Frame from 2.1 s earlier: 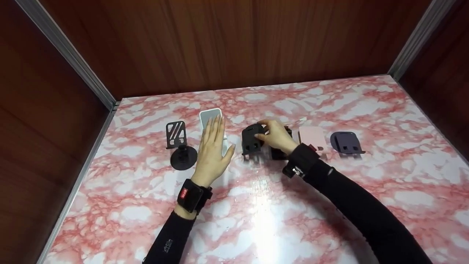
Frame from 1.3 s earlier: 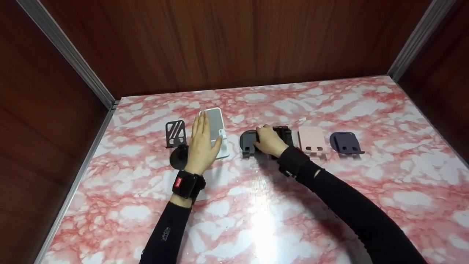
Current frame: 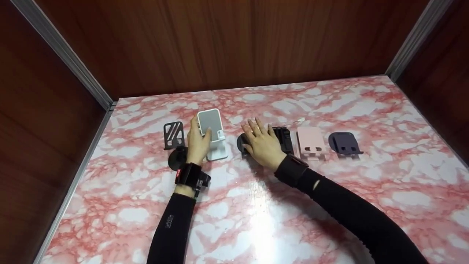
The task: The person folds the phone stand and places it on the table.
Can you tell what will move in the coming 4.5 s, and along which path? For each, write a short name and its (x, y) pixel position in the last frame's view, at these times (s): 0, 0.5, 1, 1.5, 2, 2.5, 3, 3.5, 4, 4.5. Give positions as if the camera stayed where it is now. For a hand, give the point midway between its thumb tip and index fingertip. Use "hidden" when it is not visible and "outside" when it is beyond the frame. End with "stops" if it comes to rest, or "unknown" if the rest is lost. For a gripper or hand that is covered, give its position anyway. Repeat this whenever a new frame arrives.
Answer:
white folding phone stand: (213, 134) (213, 134) (216, 136) (237, 137) (254, 138) (261, 140) (261, 140) (259, 143) (265, 142) (267, 143)
left hand: (208, 120) (209, 123) (214, 128) (233, 126) (250, 126) (255, 130) (255, 127) (250, 128) (253, 132) (258, 135)
right hand: (246, 132) (248, 133) (249, 135) (258, 133) (264, 150) (273, 154) (273, 153) (269, 151) (274, 144) (276, 142)

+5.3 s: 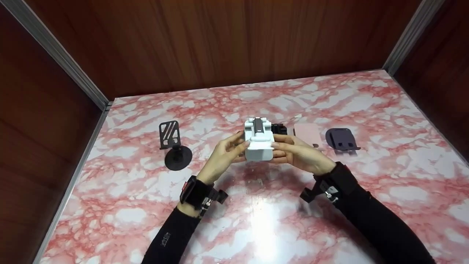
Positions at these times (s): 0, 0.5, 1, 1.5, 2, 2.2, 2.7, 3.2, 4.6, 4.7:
white folding phone stand: (259, 139) (258, 140) (257, 140) (254, 138) (235, 129) (230, 132) (220, 141) (219, 144) (214, 146) (214, 146)
left hand: (250, 134) (253, 141) (252, 144) (249, 143) (231, 134) (225, 135) (218, 143) (216, 146) (214, 141) (209, 141)
right hand: (271, 139) (272, 142) (271, 143) (267, 142) (271, 140) (273, 140) (274, 139) (277, 140) (282, 140) (283, 140)

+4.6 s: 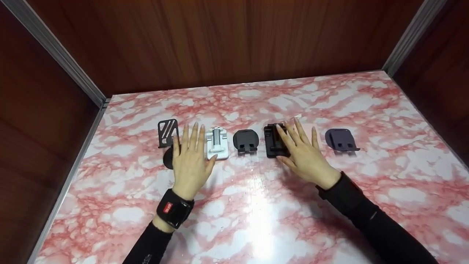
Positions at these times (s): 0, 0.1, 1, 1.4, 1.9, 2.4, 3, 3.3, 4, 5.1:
black slotted phone stand with round base: (169, 143) (169, 143) (169, 143) (172, 145) (170, 146) (185, 140) (220, 139) (238, 140) (255, 142) (261, 143)
left hand: (213, 140) (208, 140) (162, 131) (165, 134) (165, 136) (178, 129) (215, 128) (231, 130) (249, 133) (254, 139)
right hand: (282, 139) (283, 140) (292, 139) (293, 139) (292, 141) (288, 141) (270, 142) (263, 141) (268, 148) (277, 138)

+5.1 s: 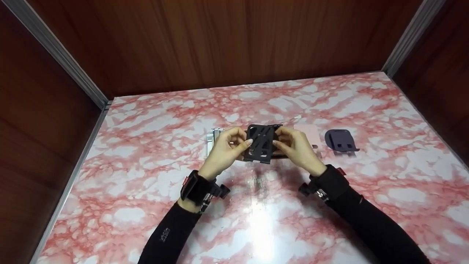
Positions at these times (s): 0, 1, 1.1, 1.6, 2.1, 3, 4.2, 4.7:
right hand: (277, 139) (278, 135) (279, 135) (278, 134) (276, 136) (271, 138) (266, 144) (265, 145)

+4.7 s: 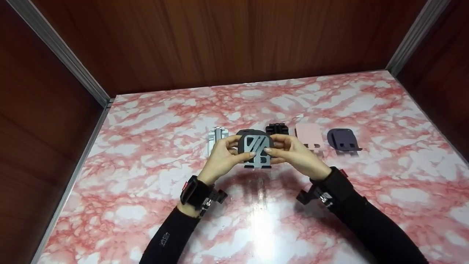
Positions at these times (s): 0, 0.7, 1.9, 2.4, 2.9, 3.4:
black slotted phone stand with round base: (256, 149) (256, 150) (240, 140) (211, 131) (194, 137) (190, 145)
left hand: (256, 145) (256, 147) (238, 136) (210, 125) (192, 130) (190, 138)
right hand: (267, 144) (266, 144) (266, 141) (272, 138) (279, 138) (285, 137)

